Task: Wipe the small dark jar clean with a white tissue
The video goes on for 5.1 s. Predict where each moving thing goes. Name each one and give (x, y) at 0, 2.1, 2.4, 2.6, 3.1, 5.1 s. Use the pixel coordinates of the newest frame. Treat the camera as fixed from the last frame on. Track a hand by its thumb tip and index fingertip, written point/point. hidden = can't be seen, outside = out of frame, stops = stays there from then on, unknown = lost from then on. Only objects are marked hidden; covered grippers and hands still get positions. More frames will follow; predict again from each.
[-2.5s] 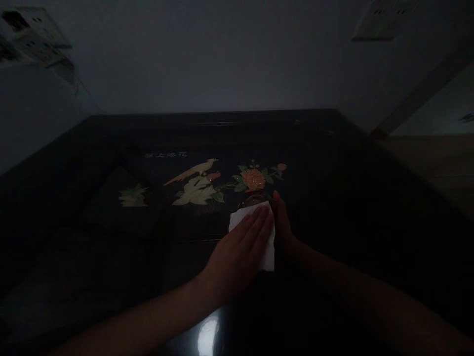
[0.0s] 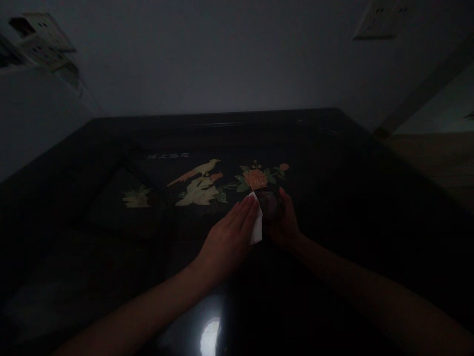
small dark jar: (267, 205) (270, 211) (267, 209) (267, 206) (261, 201) (298, 165)
white tissue: (254, 218) (255, 219) (250, 214) (251, 216) (261, 226) (244, 209)
left hand: (244, 230)/(259, 205) (253, 231)/(268, 204) (246, 225)/(258, 199) (246, 228)/(256, 203) (259, 242)/(275, 217) (240, 210)/(251, 208)
right hand: (276, 187)/(262, 194) (271, 192)/(256, 199) (272, 190)/(255, 196) (275, 187)/(259, 194) (275, 188)/(260, 199) (293, 166)/(305, 147)

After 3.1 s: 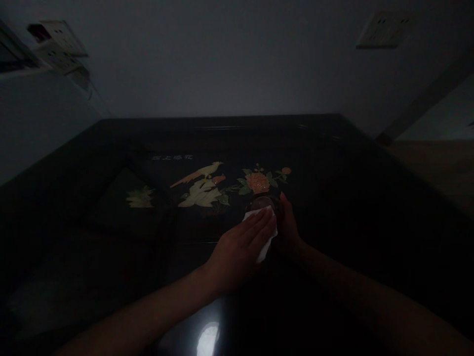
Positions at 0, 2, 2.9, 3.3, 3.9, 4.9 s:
small dark jar: (264, 205) (300, 170) (292, 181) stops
white tissue: (263, 230) (247, 213) (248, 221) (249, 221) hidden (305, 225)
left hand: (261, 246)/(277, 221) (243, 214)/(253, 212) (240, 207)/(243, 209) (242, 207)/(245, 212) unknown
right hand: (278, 192)/(262, 203) (296, 171)/(308, 152) (283, 186)/(292, 168) (283, 186)/(291, 169) (286, 186)/(296, 167) (315, 212)/(304, 210)

